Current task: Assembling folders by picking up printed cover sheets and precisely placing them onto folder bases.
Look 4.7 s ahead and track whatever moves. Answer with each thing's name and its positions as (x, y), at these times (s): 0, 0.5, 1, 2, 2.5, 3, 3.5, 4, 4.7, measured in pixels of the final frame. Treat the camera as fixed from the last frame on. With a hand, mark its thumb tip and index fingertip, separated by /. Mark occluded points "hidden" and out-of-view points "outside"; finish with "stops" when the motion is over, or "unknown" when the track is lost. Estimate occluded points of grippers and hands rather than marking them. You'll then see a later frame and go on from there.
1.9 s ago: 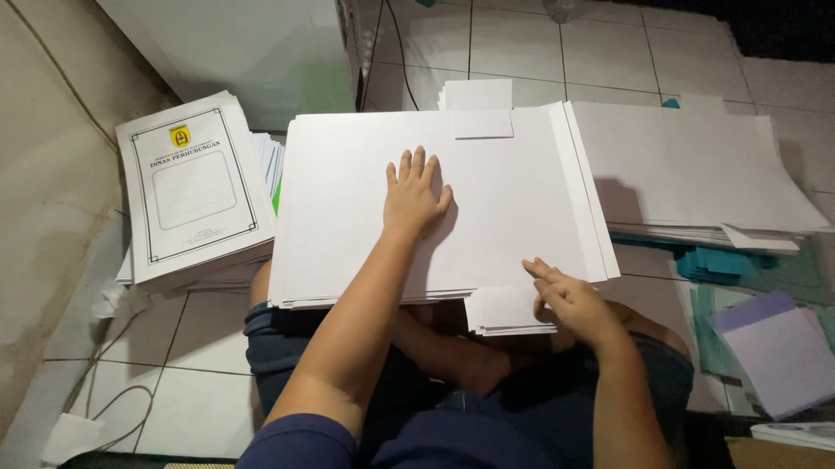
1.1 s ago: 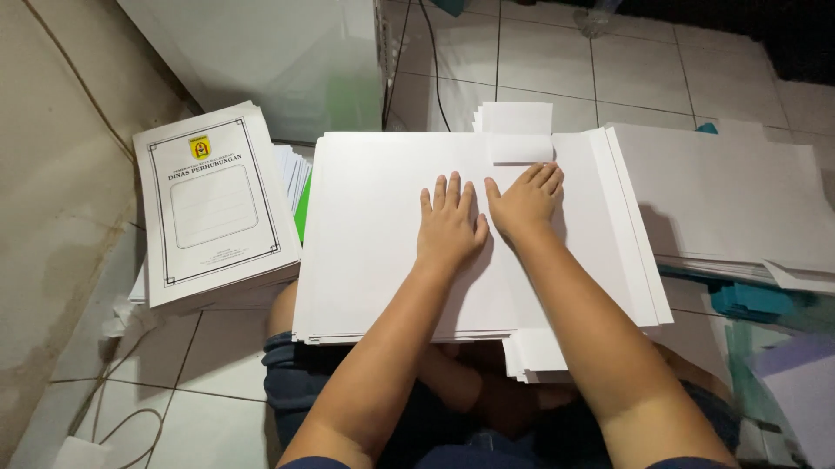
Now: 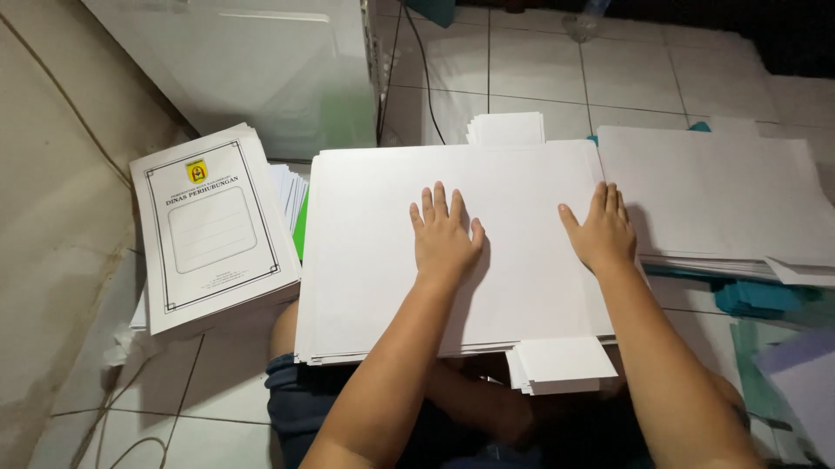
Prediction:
white folder with flaps: (457, 245) (478, 250) (482, 239) (414, 253) stops
Dinas Perhubungan folder with yellow logo: (213, 228) (213, 228) (213, 228) (208, 219) (210, 217) (207, 216) (260, 168) (535, 231) (532, 236)
left hand: (475, 222)/(456, 195) (479, 218)/(466, 189) (475, 154)/(453, 129) (202, 300)/(153, 313) (189, 293)/(144, 308) (169, 285)/(135, 292) (203, 328)/(200, 309) (459, 264)/(456, 242) (487, 301)/(475, 248)
right hand: (562, 207)/(600, 187) (553, 346)/(597, 277) (556, 347)/(602, 280) (261, 315)/(268, 269) (255, 328)/(270, 279) (238, 330)/(262, 286) (355, 258)/(377, 214) (608, 293)/(625, 254) (602, 299)/(620, 263)

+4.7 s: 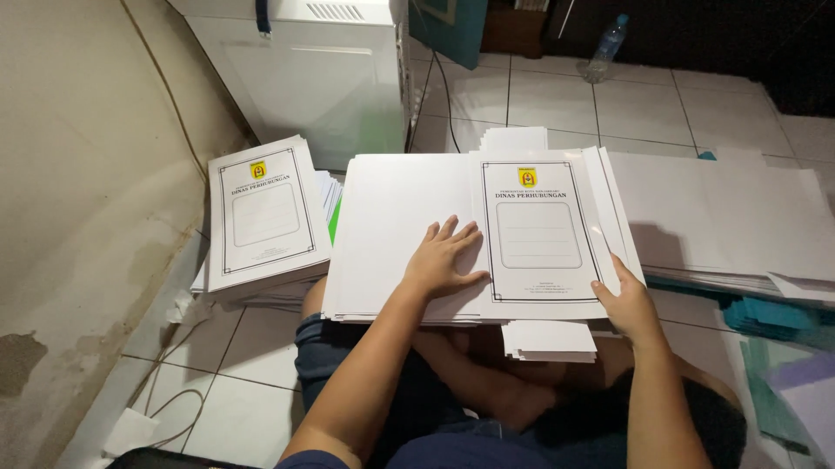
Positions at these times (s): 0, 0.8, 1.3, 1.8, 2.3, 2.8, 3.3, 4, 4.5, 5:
Dinas Perhubungan folder with yellow logo: (535, 232) (534, 231) (539, 222) (499, 199) (484, 233) (486, 232) (478, 231) (480, 229) (470, 234) (478, 232)
left hand: (488, 276)/(481, 233) (489, 279)/(480, 235) (484, 276)/(481, 237) (459, 246)/(470, 227) (428, 198)/(420, 178) (487, 221)/(485, 199) (489, 222)/(485, 199) (493, 224)/(487, 200) (492, 221)/(485, 198) (493, 219)/(490, 193)
right hand: (594, 284)/(613, 255) (599, 286)/(617, 257) (639, 245)/(609, 231) (493, 265)/(484, 248) (468, 286)/(470, 258) (492, 281)/(495, 254) (569, 275)/(584, 256) (550, 195)/(571, 178) (541, 199)/(571, 190) (550, 247)/(579, 225)

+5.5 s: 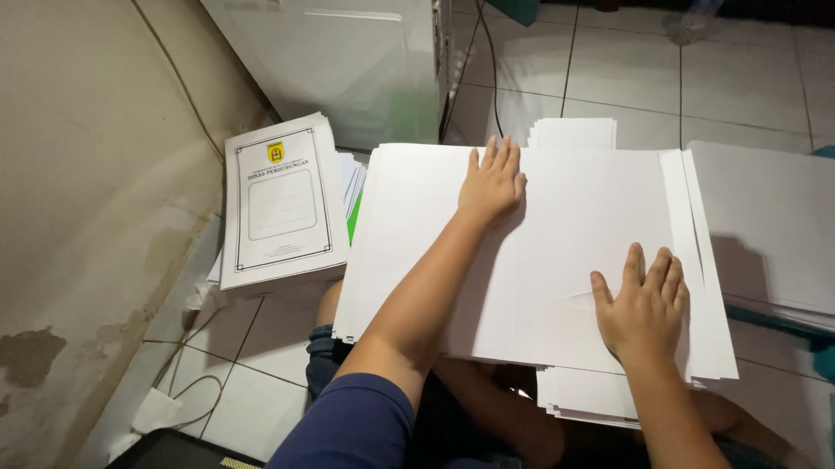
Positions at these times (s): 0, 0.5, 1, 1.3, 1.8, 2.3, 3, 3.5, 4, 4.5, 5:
Dinas Perhubungan folder with yellow logo: (519, 254) (498, 266) (385, 274) (385, 274) (385, 274) (385, 274) (385, 274) (385, 274) (385, 274) (385, 274) hidden
Dinas Perhubungan folder with yellow logo: (282, 199) (282, 199) (275, 199) (276, 198) (235, 199) (541, 174) (589, 257) (586, 257) (587, 258) (583, 219) (509, 257)
left hand: (521, 174)/(515, 145) (412, 266)/(411, 241) (263, 258)/(218, 264) (263, 261)/(217, 262) (189, 268)/(178, 259) (429, 319)/(432, 311) (513, 322)/(510, 268) (511, 326)/(510, 267) (510, 328)/(510, 273) (497, 290)/(512, 268) (386, 313)/(390, 271)
right hand: (597, 275)/(639, 245) (586, 270)/(631, 243) (296, 293)/(316, 249) (287, 298)/(314, 255) (283, 293)/(287, 258) (613, 309)/(630, 267) (664, 335)/(688, 299) (658, 334)/(686, 299) (690, 322)/(687, 294) (570, 270)/(551, 255) (500, 311)/(506, 279)

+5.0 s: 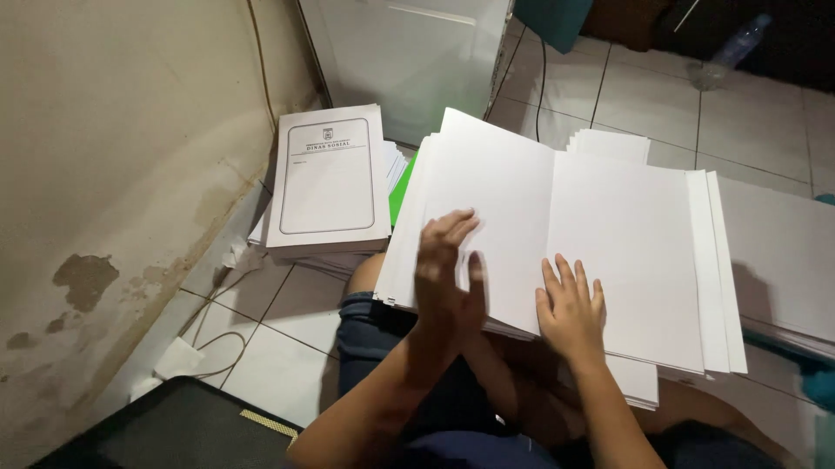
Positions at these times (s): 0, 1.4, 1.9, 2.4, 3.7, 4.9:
white Dinas Sosial folder: (329, 176) (329, 176) (329, 176) (329, 176) (310, 164) (314, 165)
left hand: (472, 255)/(478, 219) (531, 247)/(528, 221) (556, 257)/(564, 228) (577, 176)/(574, 151) (314, 224)/(268, 221) (280, 224)/(270, 225)
right hand: (537, 292)/(542, 265) (550, 229)/(555, 203) (625, 286)/(638, 261) (626, 289)/(640, 257) (348, 255)/(362, 223) (370, 248)/(372, 219)

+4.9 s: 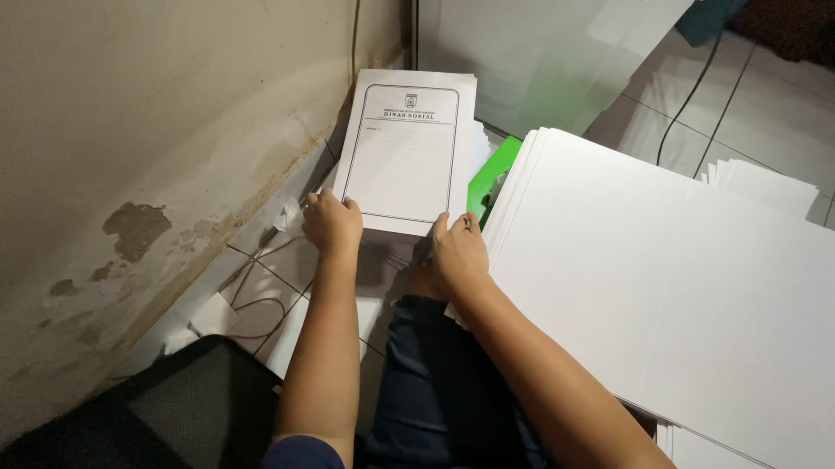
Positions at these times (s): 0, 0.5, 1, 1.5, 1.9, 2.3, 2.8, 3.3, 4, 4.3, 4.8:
white Dinas Sosial folder: (404, 150) (405, 149) (402, 152) (402, 150) (400, 149) (401, 149) (400, 146) (402, 150) (437, 120) (500, 147) (545, 238)
left hand: (344, 203)/(333, 201) (344, 183)/(335, 178) (330, 188)/(329, 191) (336, 197)/(326, 192) (341, 199)/(322, 187) (329, 196)/(321, 194) (326, 181)/(327, 181) (345, 185)/(345, 175) (357, 231)/(352, 222) (401, 247)/(418, 244) (477, 280)/(460, 248)
right hand: (439, 250)/(447, 217) (443, 245)/(451, 217) (440, 242)/(449, 217) (436, 239)/(447, 219) (434, 240)/(446, 218) (434, 241)/(445, 215) (434, 240)/(445, 219) (435, 241)/(446, 219) (498, 209)/(537, 170) (592, 236)/(621, 192) (633, 295)/(641, 274)

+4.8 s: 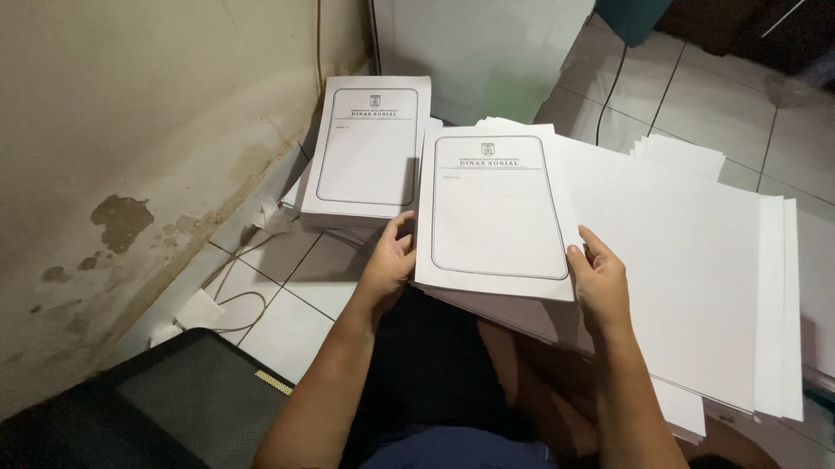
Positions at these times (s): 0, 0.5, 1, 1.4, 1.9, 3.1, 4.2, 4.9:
white Dinas Sosial folder: (496, 208) (512, 205) (555, 223) (663, 264) (709, 283) (700, 267) (595, 255) (591, 248)
white Dinas Sosial folder: hidden (443, 190) (371, 165) stops
left hand: (434, 245)/(420, 222) (447, 257)/(474, 242) (318, 202)/(319, 173) (370, 199)/(360, 177) (608, 287)/(613, 263) (600, 280)/(611, 255) (605, 240)/(619, 222) (615, 240)/(617, 214)
right hand: (574, 252)/(582, 235) (578, 268)/(582, 266) (635, 273)/(635, 265) (741, 340)/(751, 324) (781, 360)/(792, 341) (711, 332)/(716, 309) (576, 296)/(580, 276) (716, 323)/(743, 303)

